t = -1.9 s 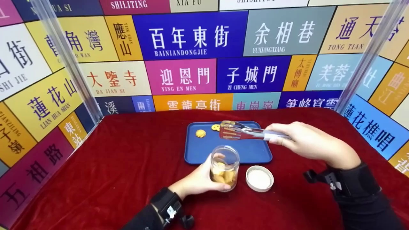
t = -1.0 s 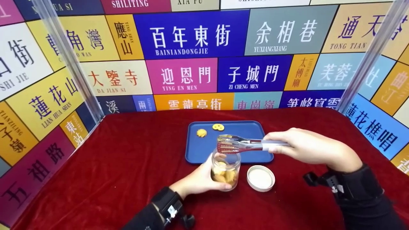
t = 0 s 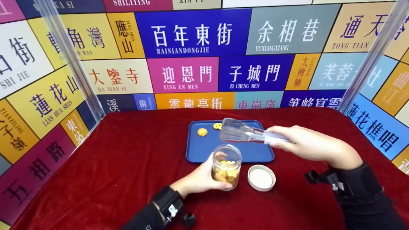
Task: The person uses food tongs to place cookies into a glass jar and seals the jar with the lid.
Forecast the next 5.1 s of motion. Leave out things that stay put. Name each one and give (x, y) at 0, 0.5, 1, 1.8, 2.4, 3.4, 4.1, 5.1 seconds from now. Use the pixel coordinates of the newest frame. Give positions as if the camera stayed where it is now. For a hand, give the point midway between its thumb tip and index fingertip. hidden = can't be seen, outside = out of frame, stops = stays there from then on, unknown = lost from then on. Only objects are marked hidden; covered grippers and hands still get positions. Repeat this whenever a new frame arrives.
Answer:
metal food tongs with white handle: (267, 136) (269, 139) (263, 132) (249, 128) (244, 129) (255, 136) (267, 142) (286, 126)
pretzel-shaped cookie: (218, 127) (218, 127) (218, 127) (218, 127) (219, 126) (228, 131) (236, 137) (247, 116)
right hand: (269, 139) (271, 141) (265, 134) (250, 127) (246, 128) (257, 137) (269, 145) (287, 128)

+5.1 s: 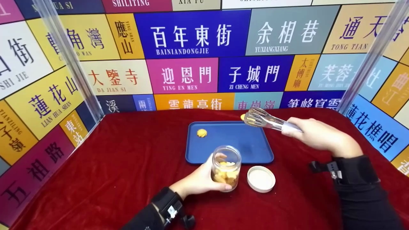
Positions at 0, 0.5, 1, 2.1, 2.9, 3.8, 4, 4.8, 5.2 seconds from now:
metal food tongs with white handle: (286, 127) (281, 130) (270, 141) (271, 147) (270, 141) (257, 139) (246, 139) (226, 136) (233, 136)
pretzel-shaped cookie: (247, 118) (234, 121) (222, 141) (223, 148) (221, 158) stops
right hand: (286, 129) (281, 133) (275, 146) (274, 150) (274, 145) (258, 142) (247, 141) (227, 134) (234, 135)

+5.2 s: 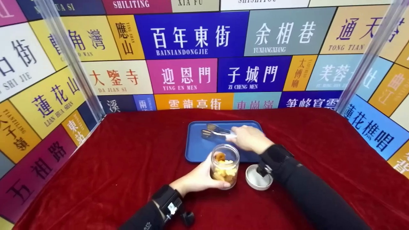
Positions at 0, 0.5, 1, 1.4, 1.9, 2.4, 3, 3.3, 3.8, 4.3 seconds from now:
metal food tongs with white handle: (231, 135) (257, 134) (275, 130) (275, 137) (274, 142) (273, 143) (273, 141) (282, 132) (301, 123) (298, 136)
round swirl cookie: (206, 133) (223, 127) (233, 123) (225, 135) (223, 141) (223, 160) stops
right hand: (233, 134) (258, 134) (276, 131) (276, 141) (276, 146) (275, 147) (276, 145) (282, 135) (300, 123) (300, 139)

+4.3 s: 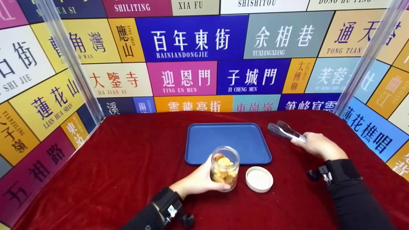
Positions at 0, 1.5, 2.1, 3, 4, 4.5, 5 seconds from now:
metal food tongs with white handle: (298, 138) (297, 148) stops
white round jar lid: (259, 180) (259, 180) (259, 180) (257, 182) (256, 156) (254, 156) (253, 151)
right hand: (300, 141) (298, 149) (265, 157) (259, 182) (255, 156) (252, 155) (251, 149)

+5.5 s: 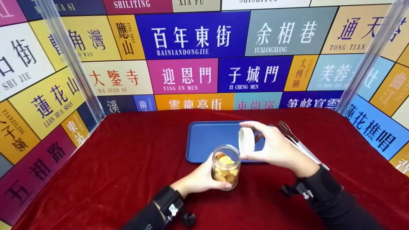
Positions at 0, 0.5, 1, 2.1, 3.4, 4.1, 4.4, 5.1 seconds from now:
white round jar lid: (247, 142) (230, 148) (227, 152) stops
right hand: (243, 138) (225, 145) (224, 151) (230, 151) (234, 151) stops

